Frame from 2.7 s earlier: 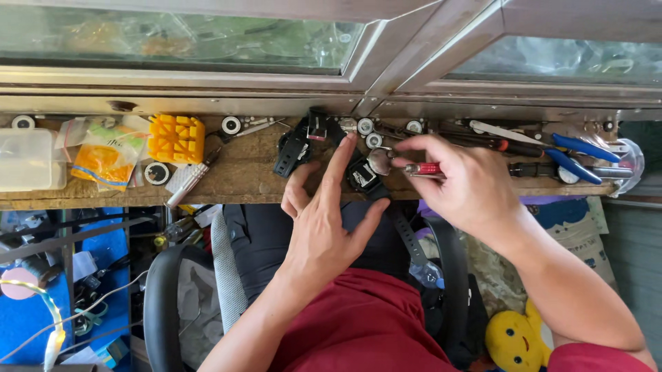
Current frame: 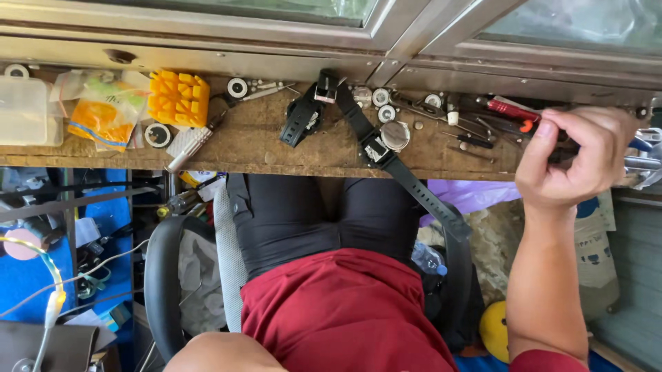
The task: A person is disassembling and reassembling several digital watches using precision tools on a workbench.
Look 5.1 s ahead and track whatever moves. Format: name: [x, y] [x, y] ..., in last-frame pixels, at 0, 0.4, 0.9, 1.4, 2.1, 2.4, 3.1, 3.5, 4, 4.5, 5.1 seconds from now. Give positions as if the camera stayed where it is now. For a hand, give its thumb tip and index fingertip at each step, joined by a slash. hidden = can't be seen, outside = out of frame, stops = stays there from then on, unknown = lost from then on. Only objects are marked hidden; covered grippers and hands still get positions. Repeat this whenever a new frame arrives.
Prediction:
black digital watch with rounder case: [306, 117] [306, 117] [297, 118] [290, 128] [304, 141] stops
black digital watch with square case: [375, 150] [375, 150] [375, 150] [367, 151] [357, 149] stops
left hand: outside [304, 207]/[292, 192] [282, 140]/[269, 132] [274, 151]/[256, 142] [307, 171]/[277, 164] [314, 170]/[280, 162] [316, 169]/[285, 162] [316, 168]/[287, 164] stops
right hand: [554, 123]/[554, 117] [568, 149]/[565, 134] [413, 212]/[412, 168] [378, 201]/[384, 193] [351, 206]/[351, 193] [346, 204]/[346, 193] stops

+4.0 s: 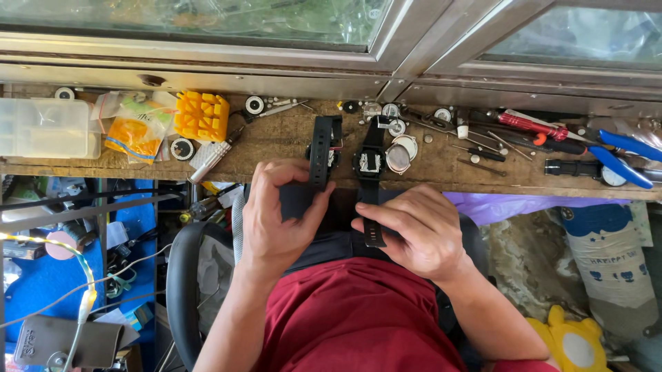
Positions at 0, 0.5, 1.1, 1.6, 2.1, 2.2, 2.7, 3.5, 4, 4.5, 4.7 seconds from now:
black digital watch with rounder case: [324, 156] [324, 156] [323, 155] [322, 156] [321, 156] [321, 156] [321, 157] [320, 152] [318, 153] [294, 168] [289, 163]
left hand: [329, 183]/[302, 179] [329, 182]/[303, 178] [329, 181]/[305, 176] [327, 181]/[304, 174] [327, 181]/[302, 174] [328, 182]/[303, 174] [331, 190]/[306, 181] [308, 173]/[289, 156] [298, 161]/[282, 129] [247, 161]/[222, 126] [242, 153]/[248, 157]
right hand: [358, 220]/[355, 208] [359, 220]/[356, 208] [359, 219]/[357, 207] [358, 218]/[356, 207] [359, 220]/[357, 208] [359, 220]/[357, 208] [361, 222]/[358, 207] [389, 257]/[390, 200] [393, 171]/[393, 139] [338, 162]/[339, 148] [344, 170]/[348, 154]

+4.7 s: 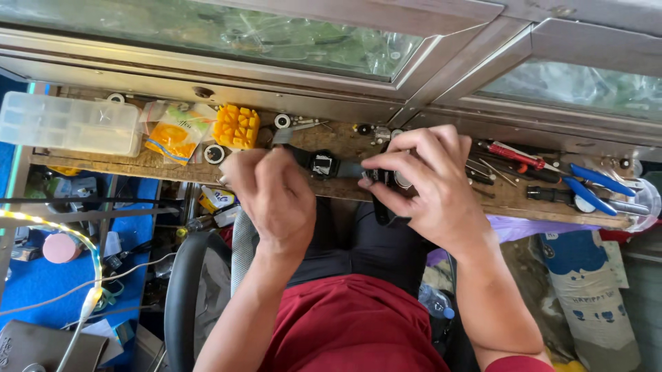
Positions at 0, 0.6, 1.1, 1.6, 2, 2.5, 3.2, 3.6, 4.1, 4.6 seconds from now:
black digital watch with rounder case: [323, 164] [323, 165] [325, 165] [339, 166] [351, 175] [347, 165] stops
left hand: [278, 157]/[285, 159] [363, 172]/[292, 124] [364, 181]/[312, 143] [377, 183]/[335, 152] [377, 190]/[354, 163] [375, 190]/[373, 154] [385, 186]/[374, 140] stops
right hand: [363, 177]/[369, 163] [367, 206]/[374, 186] [425, 242]/[403, 209] [405, 226]/[404, 222] [415, 222]/[413, 218] [410, 230]/[407, 218] [464, 214]/[451, 203] [487, 191]/[488, 184] [488, 190]/[489, 183] [487, 180]/[488, 171]

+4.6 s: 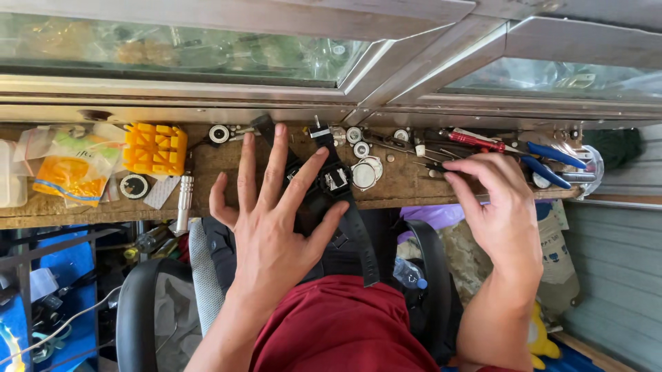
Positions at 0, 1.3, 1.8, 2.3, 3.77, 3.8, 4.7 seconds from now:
black digital watch with rounder case: [298, 181] [305, 179] [320, 182] [291, 189] [283, 193] stops
black digital watch with square case: [335, 180] [346, 176] [349, 169] [330, 165] stops
small black precision screwdriver: [443, 168] hidden hidden hidden [304, 210] stops
left hand: [343, 200]/[325, 152] [344, 186]/[327, 176] [335, 195]/[311, 160] [325, 208]/[286, 155] [302, 210]/[276, 185] [303, 210]/[277, 184] [306, 205]/[274, 190]
right hand: [449, 174]/[450, 165] [429, 190]/[416, 188] [347, 173]/[344, 163] [377, 164]/[361, 160] [308, 221]/[306, 212] stops

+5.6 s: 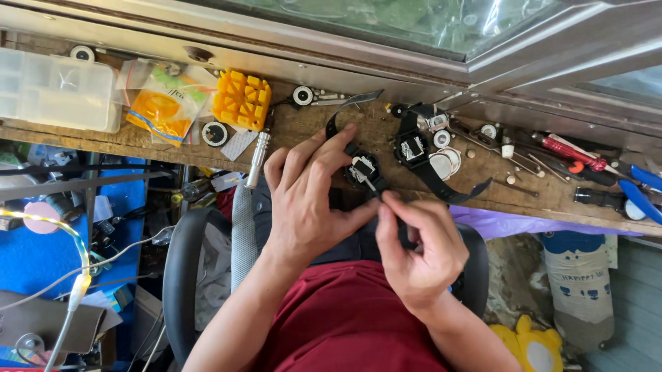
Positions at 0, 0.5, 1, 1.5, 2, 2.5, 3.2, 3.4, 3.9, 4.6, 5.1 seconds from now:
small black precision screwdriver: [376, 192] [382, 169] [388, 166] [386, 166] [388, 167] [385, 167] [386, 166] [385, 166] [392, 162] [392, 166] [403, 163]
left hand: [383, 190]/[346, 162] [388, 186]/[351, 172] [395, 190]/[349, 178] [397, 191]/[350, 170] [397, 192]/[349, 175] [395, 192]/[350, 172] [395, 191]/[349, 175] [395, 192]/[351, 175] [396, 192]/[351, 170] [395, 192]/[365, 160] [394, 189]/[377, 145]
right hand: [385, 203]/[387, 196] [393, 177]/[386, 168] [405, 170]/[393, 165] [403, 169]/[391, 163] [409, 169]/[396, 165] [402, 170]/[390, 165] [404, 166]/[391, 163] [403, 167]/[389, 163] [407, 167]/[395, 163] [408, 171]/[398, 166] [416, 169]/[406, 162]

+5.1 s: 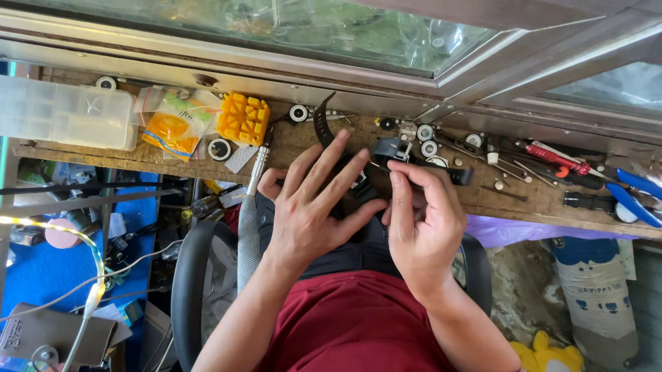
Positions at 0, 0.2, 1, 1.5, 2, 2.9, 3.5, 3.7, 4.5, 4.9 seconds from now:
black digital watch with rounder case: [357, 180] [355, 179] [345, 180] [340, 186] [340, 188] [343, 187] stops
small black precision screwdriver: [389, 170] [391, 173] [387, 183] [371, 187] [364, 182] [365, 179] stops
left hand: [383, 195]/[366, 155] [382, 196]/[361, 152] [363, 209]/[353, 169] [335, 219]/[367, 153] [332, 217]/[369, 157] [333, 215]/[369, 155] [330, 215]/[368, 161] [331, 214]/[367, 160] stops
right hand: [400, 176]/[392, 169] [400, 181]/[396, 171] [392, 188]/[387, 180] [382, 189]/[373, 182] [382, 184]/[367, 176] [384, 180]/[366, 171] stops

